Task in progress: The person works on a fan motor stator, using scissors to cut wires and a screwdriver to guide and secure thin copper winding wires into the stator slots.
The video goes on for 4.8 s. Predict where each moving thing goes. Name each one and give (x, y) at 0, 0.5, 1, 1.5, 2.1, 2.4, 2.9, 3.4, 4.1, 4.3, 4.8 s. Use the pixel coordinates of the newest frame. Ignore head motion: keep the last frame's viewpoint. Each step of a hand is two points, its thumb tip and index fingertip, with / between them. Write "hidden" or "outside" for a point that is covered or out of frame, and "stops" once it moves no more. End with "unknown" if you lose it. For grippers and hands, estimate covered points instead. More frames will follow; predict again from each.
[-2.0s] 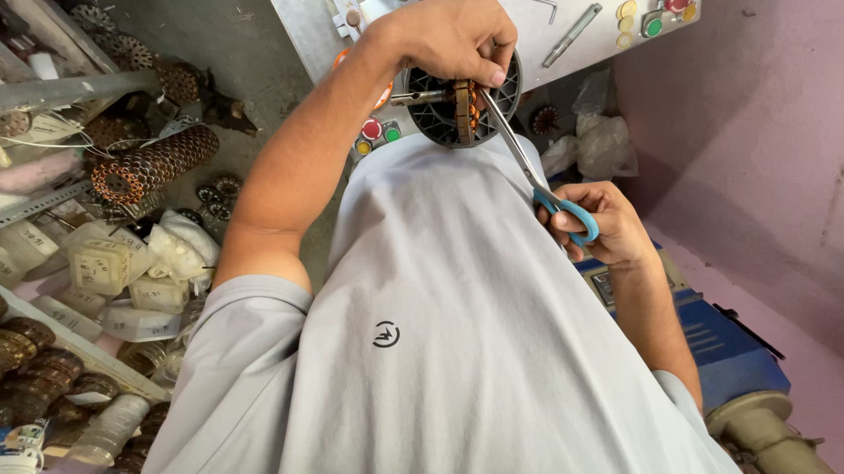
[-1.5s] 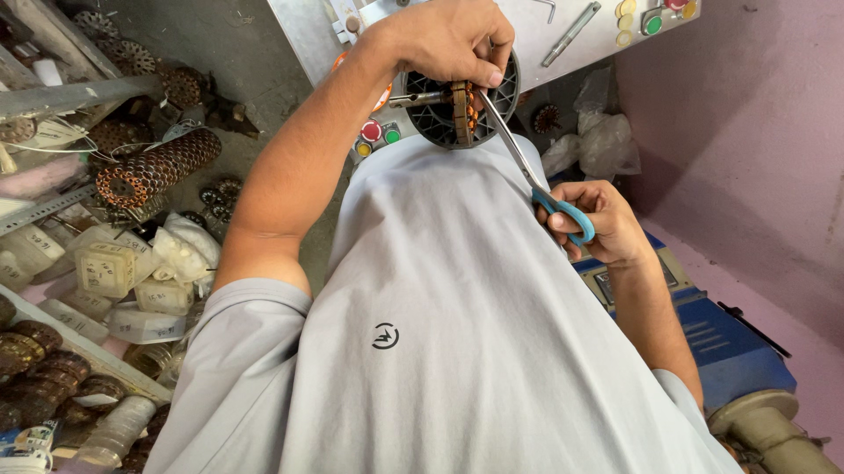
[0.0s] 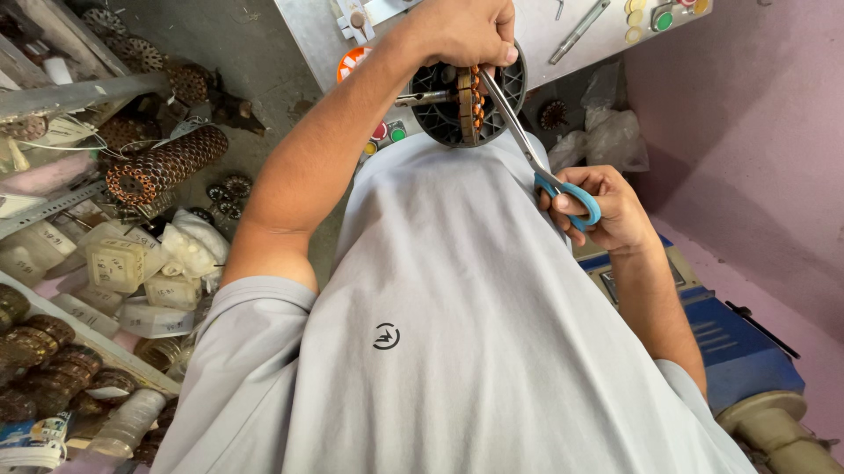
blue-handled scissors: (539, 167) (539, 169) (621, 78) (605, 16) outside stops
copper-wound stator with shaft: (470, 103) (469, 105) (469, 28) stops
left hand: (511, 55)/(497, 58) (511, 56)/(499, 58) (514, 3)/(514, 10) (487, 78)/(485, 80) (481, 96)/(480, 97) (463, 83)/(461, 76) (469, 79)/(463, 77) (461, 69)/(454, 65) (459, 71)/(454, 72) (458, 65)/(450, 67) (471, 70)/(467, 70)
right hand: (557, 198)/(546, 201) (554, 202)/(548, 202) (599, 115)/(617, 119) (590, 6)/outside (499, 91)/(498, 83) (490, 98)/(492, 90) (494, 68)/(494, 54) (491, 63)/(489, 51) (485, 51)/(481, 36) (482, 83)/(478, 70) (489, 41)/(491, 27)

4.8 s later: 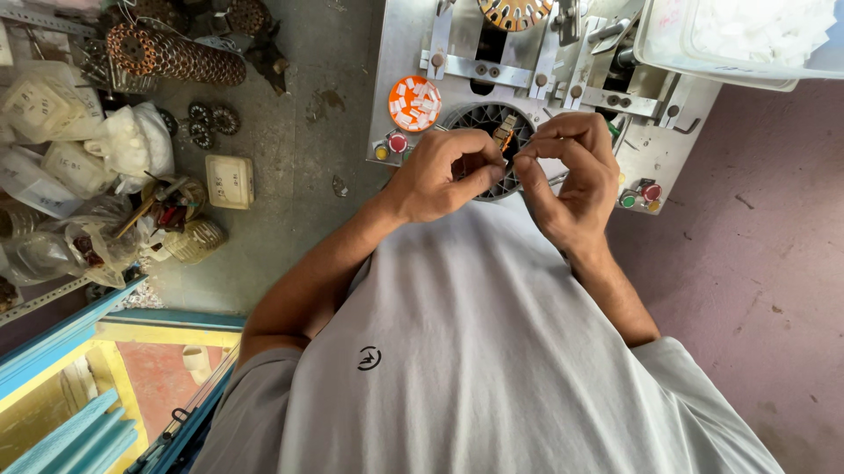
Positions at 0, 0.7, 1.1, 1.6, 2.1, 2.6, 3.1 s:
left hand: (496, 173)/(491, 171) (496, 180)/(498, 182) (497, 173)/(496, 171) (515, 59)/outside (510, 52)/(507, 15) (511, 42)/(504, 20) (513, 34)/(506, 14)
right hand: (519, 163)/(525, 156) (509, 182)/(515, 174) (510, 184)/(507, 168) (553, 165)/(558, 161) (566, 171)/(574, 169) stops

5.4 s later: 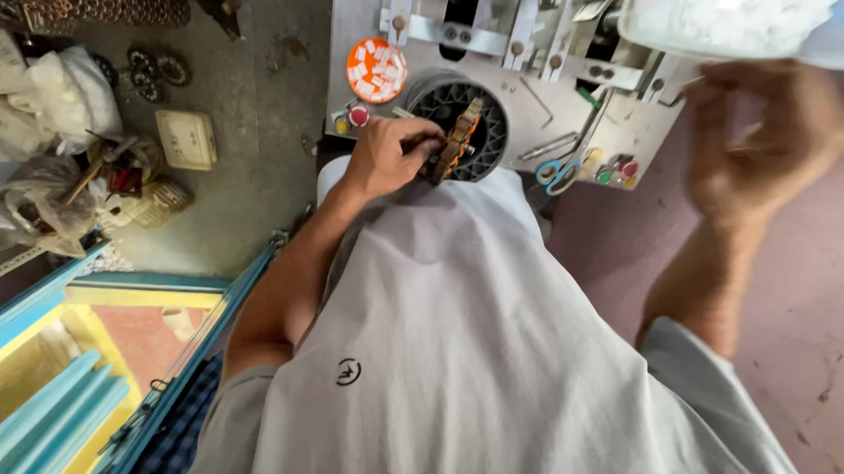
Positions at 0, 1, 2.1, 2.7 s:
copper-wound stator with shaft: (456, 140) (422, 272) (429, 261) (441, 247)
green-handled screwdriver: (592, 101) (592, 101) (524, 186) (504, 272)
left hand: (431, 145)/(437, 134) (391, 257)/(394, 248) (446, 304)/(440, 228) (453, 283)/(454, 212)
right hand: (648, 111)/(660, 101) (415, 309)/(434, 278) (541, 184)/(534, 169) (511, 256)/(548, 245)

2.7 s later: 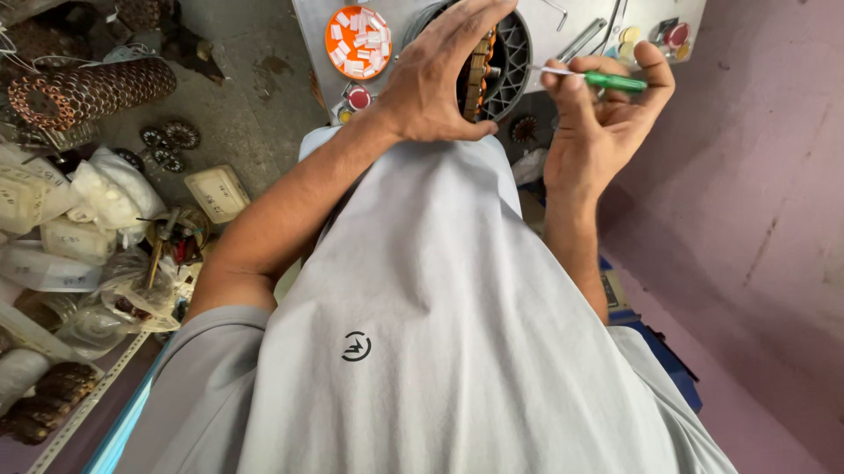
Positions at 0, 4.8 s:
green-handled screwdriver: (596, 79) (573, 120)
left hand: (491, 124)/(504, 2) (402, 34)/(392, 39)
right hand: (586, 69)/(644, 48) (560, 102)/(548, 90)

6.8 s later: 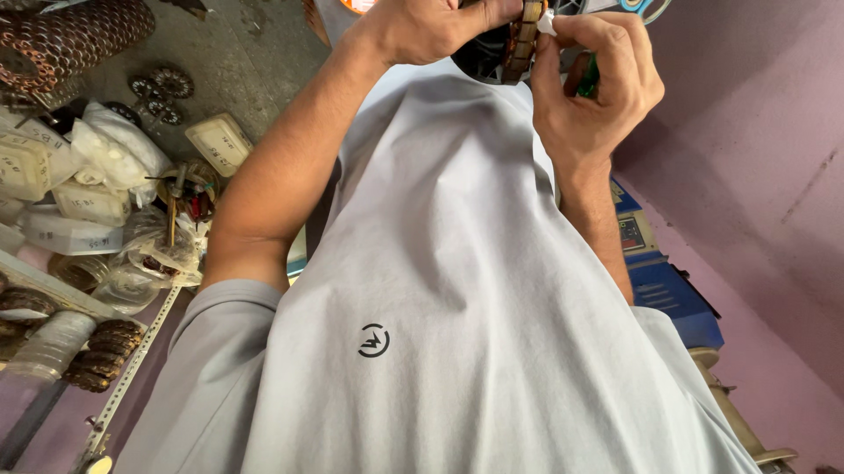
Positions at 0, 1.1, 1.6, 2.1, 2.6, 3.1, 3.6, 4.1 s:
copper-wound stator with shaft: (522, 37) (520, 43) (516, 35) (529, 14) (530, 12) (529, 23) (532, 31) (537, 40)
green-handled screwdriver: (589, 76) (600, 28) (580, 27) (678, 6) (596, 83) (611, 67) (631, 46) (649, 2)
left hand: (511, 9)/(492, 18) (511, 47)/outside (501, 23)/outside (519, 83)/outside (522, 24)/outside (530, 26)/outside (531, 21)/outside (540, 34)/outside
right hand: (547, 29)/(561, 26) (534, 31)/(547, 24) (524, 32)/(541, 2) outside (566, 67)/(648, 81) (585, 59)/(637, 76) (610, 35)/(663, 36) (607, 5)/outside

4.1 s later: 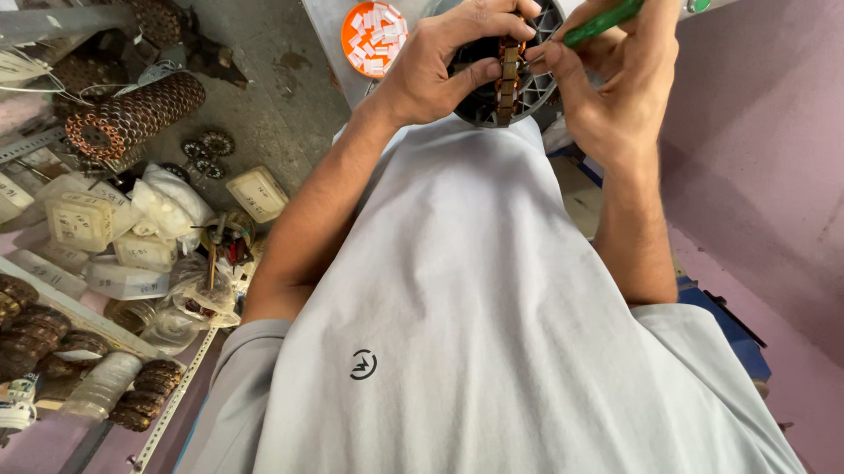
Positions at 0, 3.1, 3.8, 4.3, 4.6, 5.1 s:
copper-wound stator with shaft: (509, 74) (499, 52) stops
green-handled screwdriver: (587, 29) hidden hidden (633, 5) (634, 55) (527, 180)
small white insulation piece: hidden hidden hidden hidden (373, 45) (463, 117)
left hand: (505, 68)/(520, 29) (354, 47)/(348, 41) (363, 47)/(350, 24) (369, 40)/(362, 35) (377, 48)/(359, 35) (447, 108)/(449, 95)

